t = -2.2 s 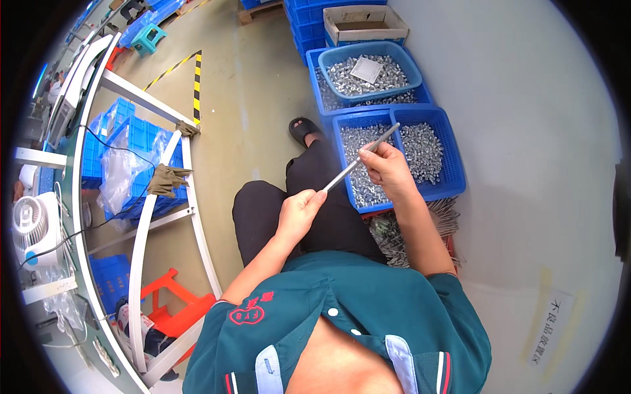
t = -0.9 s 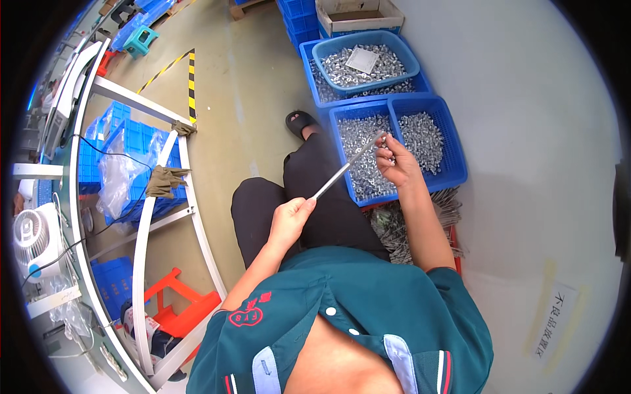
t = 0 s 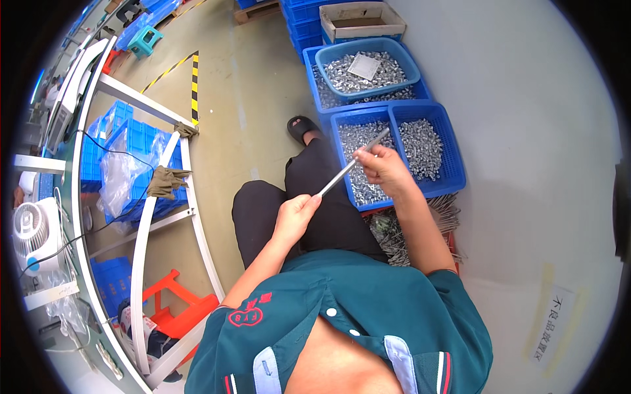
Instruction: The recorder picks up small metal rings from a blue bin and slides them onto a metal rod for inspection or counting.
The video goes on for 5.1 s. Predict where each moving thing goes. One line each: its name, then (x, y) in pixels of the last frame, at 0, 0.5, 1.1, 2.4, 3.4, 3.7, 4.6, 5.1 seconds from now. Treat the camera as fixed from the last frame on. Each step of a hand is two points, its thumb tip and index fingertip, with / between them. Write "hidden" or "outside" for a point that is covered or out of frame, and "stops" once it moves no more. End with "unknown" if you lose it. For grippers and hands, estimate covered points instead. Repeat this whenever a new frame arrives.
long metal rod: (351, 164) (347, 166) (349, 174) (347, 177) (349, 174) (349, 173) (347, 173) (342, 158)
handful of small metal rings: (378, 169) (393, 156) (396, 159) (391, 158) (394, 157) (393, 157) (395, 157) (378, 172)
right hand: (361, 153)/(356, 154) (391, 139)/(384, 141) (393, 138)/(385, 139) (390, 138)/(385, 142) (393, 135)/(387, 134) (393, 134)/(387, 135) (385, 133)/(378, 142) (371, 153)/(358, 152)

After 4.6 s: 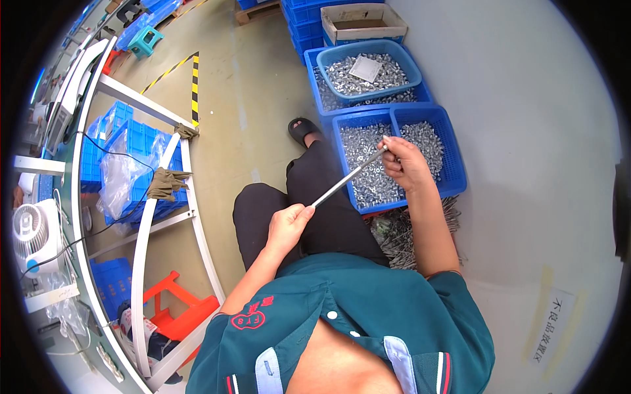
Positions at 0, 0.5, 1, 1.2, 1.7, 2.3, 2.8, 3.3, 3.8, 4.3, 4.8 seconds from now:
long metal rod: (349, 176) (344, 161) (350, 181) (349, 179) (349, 179) (346, 170) (346, 176) (350, 180) (349, 179) (352, 169) (347, 174)
handful of small metal rings: (396, 161) (380, 176) (393, 161) (392, 161) (395, 161) (390, 168) (389, 163) (390, 162) (396, 163) (383, 167) (391, 158)
right hand: (387, 137)/(380, 146) (373, 156)/(360, 155) (396, 138)/(387, 143) (387, 142)/(385, 146) (380, 146)/(384, 149) (388, 151)/(380, 148) (387, 151)/(380, 147) (394, 143)/(386, 145) (385, 145)/(386, 146) (373, 145)/(372, 149) (391, 148)/(386, 146)

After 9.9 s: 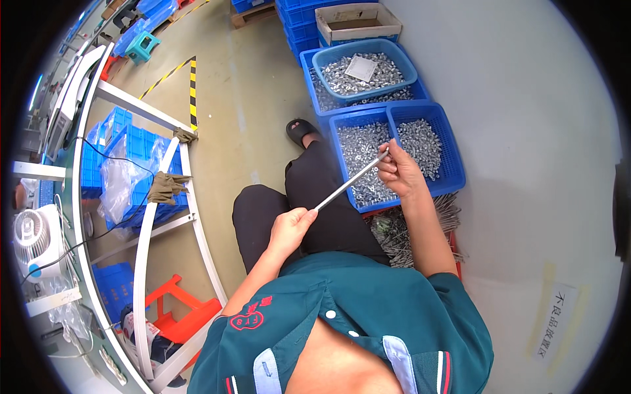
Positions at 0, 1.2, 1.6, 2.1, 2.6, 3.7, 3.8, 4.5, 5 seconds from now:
long metal rod: (351, 181) (349, 178) (349, 179) (346, 179) (347, 175) (398, 178) (391, 182) (352, 158) (353, 157)
handful of small metal rings: (391, 158) (390, 152) (386, 151) (382, 150) (379, 144) hidden hidden hidden hidden
left hand: (314, 211)/(304, 227) (313, 210)/(302, 227) (312, 210)/(302, 226) (309, 210)/(298, 225) (312, 208)/(301, 224) (373, 203)/(370, 212) (362, 210)/(357, 219) (323, 195)/(322, 212) (323, 195)/(321, 213)
right hand: (394, 140)/(384, 148) (394, 145)/(388, 141) (390, 145)/(382, 141) (385, 145)/(380, 147) (382, 142)/(376, 143) (409, 153)/(400, 159) (426, 144)/(416, 148) (368, 186)/(380, 178) (351, 183)/(360, 177)

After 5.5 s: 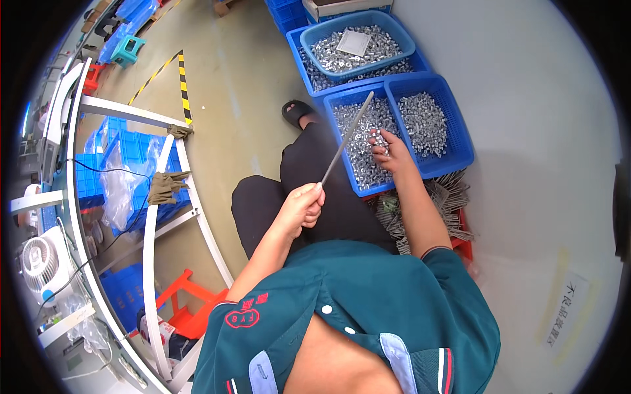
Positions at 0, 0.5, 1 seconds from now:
long metal rod: (346, 139) (342, 151) (347, 160)
left hand: (317, 184)/(317, 203) (313, 194)/(311, 212) (315, 202)/(312, 219)
right hand: (383, 130)/(374, 133) (384, 121)/(374, 126) (387, 112)/(373, 115)

